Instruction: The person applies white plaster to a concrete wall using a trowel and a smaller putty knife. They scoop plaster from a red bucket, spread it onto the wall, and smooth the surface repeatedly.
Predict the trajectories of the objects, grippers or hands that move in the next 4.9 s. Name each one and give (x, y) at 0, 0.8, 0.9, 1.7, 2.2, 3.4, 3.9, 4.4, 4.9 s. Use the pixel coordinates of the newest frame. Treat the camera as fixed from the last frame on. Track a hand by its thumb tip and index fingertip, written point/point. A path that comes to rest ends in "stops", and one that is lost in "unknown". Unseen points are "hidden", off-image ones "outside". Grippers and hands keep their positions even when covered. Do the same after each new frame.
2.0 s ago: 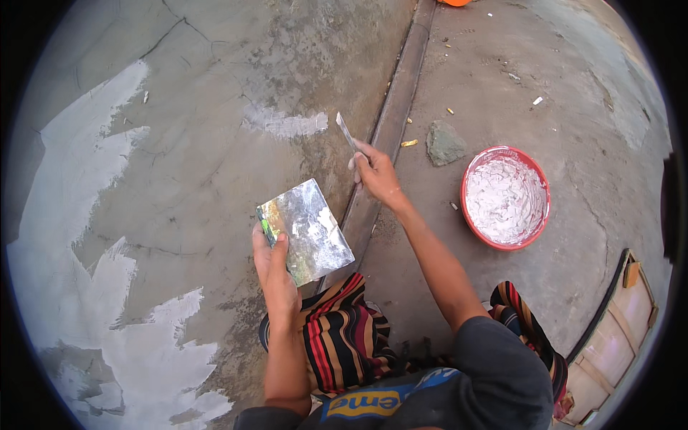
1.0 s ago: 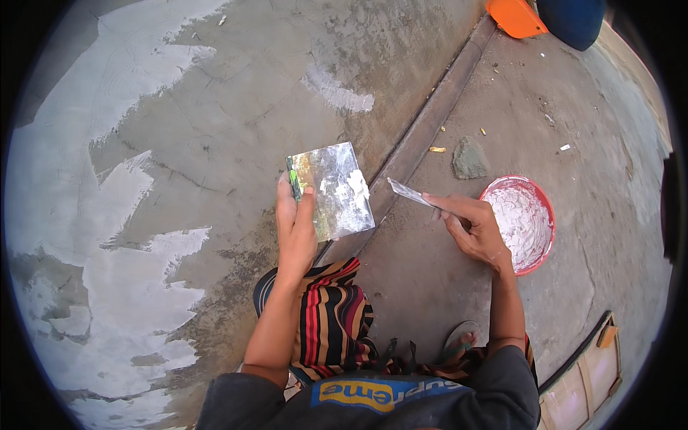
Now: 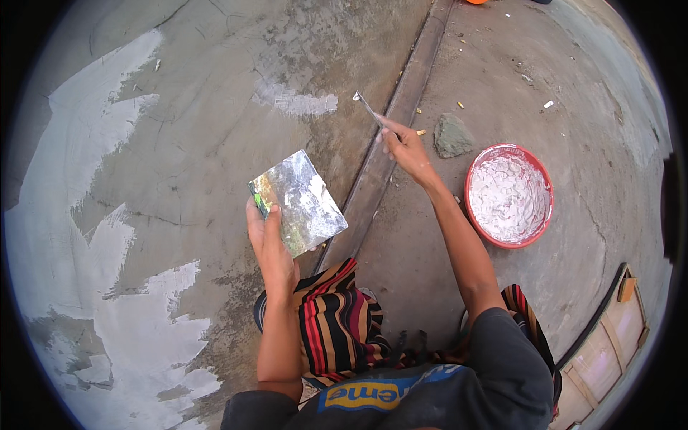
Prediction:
rectangular metal plastering plate: (299, 203) (300, 212) (298, 212) (298, 215) (307, 213) (308, 210) (307, 211) (310, 208) (319, 203)
wooden-handled putty knife: (377, 118) (364, 112) (356, 113) (369, 105) (351, 136) (352, 124) (365, 114) (373, 128) (358, 195)
left hand: (274, 206)/(265, 188) (275, 212)/(267, 195) (274, 212)/(264, 195) (274, 215)/(266, 197) (285, 211)/(274, 190) (285, 208)/(275, 190) (285, 209)/(274, 192) (286, 206)/(282, 191) (304, 200)/(313, 201)
right hand: (383, 133)/(374, 118) (369, 122)/(363, 111) (362, 125)/(357, 115) (368, 118)/(365, 105) (355, 143)/(356, 122) (360, 137)/(352, 119) (377, 127)/(364, 110) (381, 142)/(371, 125) (369, 211)/(350, 190)

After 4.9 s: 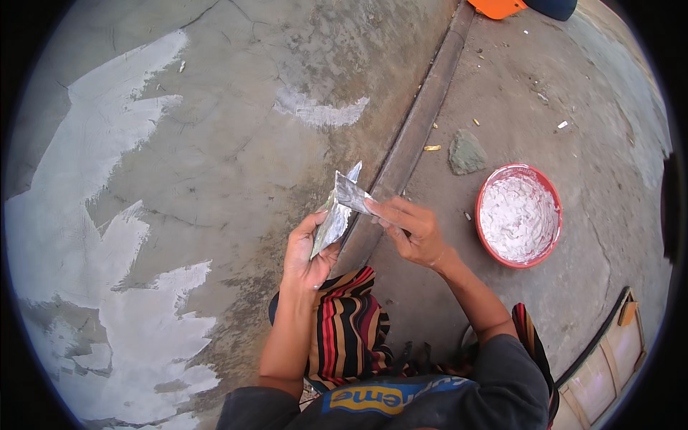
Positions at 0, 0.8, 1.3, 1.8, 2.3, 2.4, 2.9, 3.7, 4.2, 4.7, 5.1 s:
rectangular metal plastering plate: (335, 213) (339, 215) (344, 196) (356, 207) (363, 209) (364, 208) (365, 209) (294, 290) (272, 282) (315, 263) (317, 268)
wooden-handled putty knife: (374, 207) (398, 234) (442, 208) (441, 195) (438, 200) (438, 200) (429, 218) (378, 174) (304, 142) (329, 96) (313, 118)
left hand: (321, 209)/(330, 210) (325, 210)/(338, 210) (323, 196)/(331, 185) (335, 199)/(332, 179) (343, 200)/(344, 181) (345, 200)/(345, 182) (347, 200)/(346, 186) (261, 293)/(273, 259) (245, 287)/(255, 257) (291, 261)/(300, 239) (293, 268)/(301, 243)
right hand: (383, 224)/(367, 203) (403, 224)/(389, 244) (453, 212)/(450, 202) (468, 201)/(448, 190) (454, 206)/(440, 192) (452, 208)/(439, 194) (445, 225)/(439, 218) (377, 174)/(369, 159) (316, 157)/(308, 133) (339, 115)/(325, 92) (319, 134)/(306, 114)

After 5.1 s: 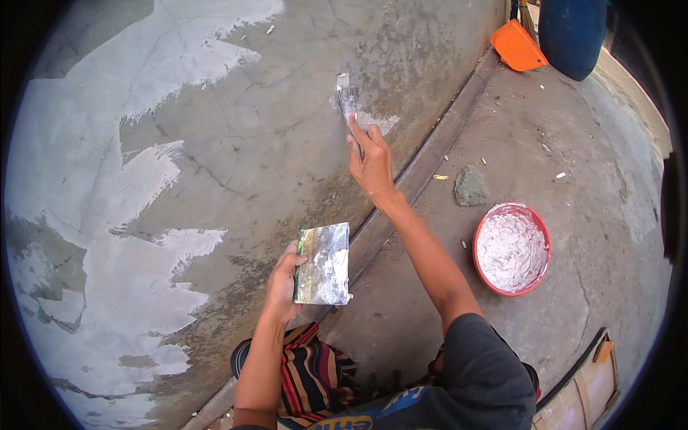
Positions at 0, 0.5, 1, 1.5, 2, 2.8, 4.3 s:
rectangular metal plastering plate: (323, 264) (317, 278) (323, 287) (312, 294) (304, 291) (301, 294) (301, 298)
wooden-handled putty knife: (351, 120) (365, 102) (355, 105) (374, 118) (345, 142) (329, 153) (323, 183)
left hand: (301, 259)/(309, 238) (295, 270)/(308, 249) (301, 278)/(313, 256) (289, 284)/(299, 258) (281, 283)/(293, 256) stops
right hand: (352, 137)/(347, 115) (367, 115)/(362, 94) (355, 122)/(353, 97) (368, 118)/(368, 98) (342, 146)/(340, 119) (328, 159)/(327, 130) (326, 184)/(322, 155)

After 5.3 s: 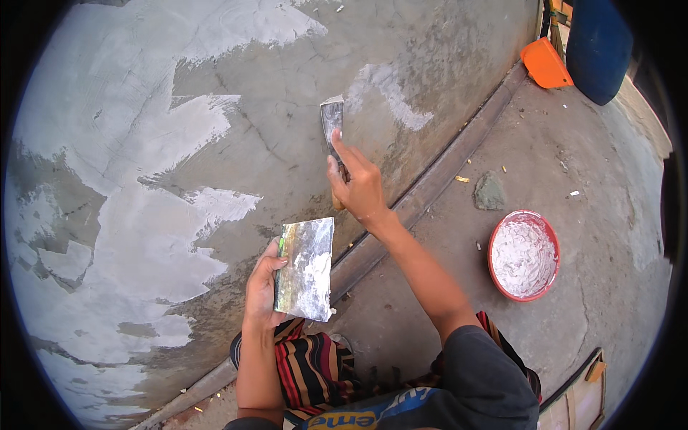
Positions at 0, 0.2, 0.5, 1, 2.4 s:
wooden-handled putty knife: (335, 152) (331, 177) (344, 155) (341, 171) (342, 176)
right hand: (331, 164)/(333, 130) (330, 183)/(333, 150) (338, 164)/(336, 131) (339, 179)/(338, 147) (338, 165)/(343, 140)

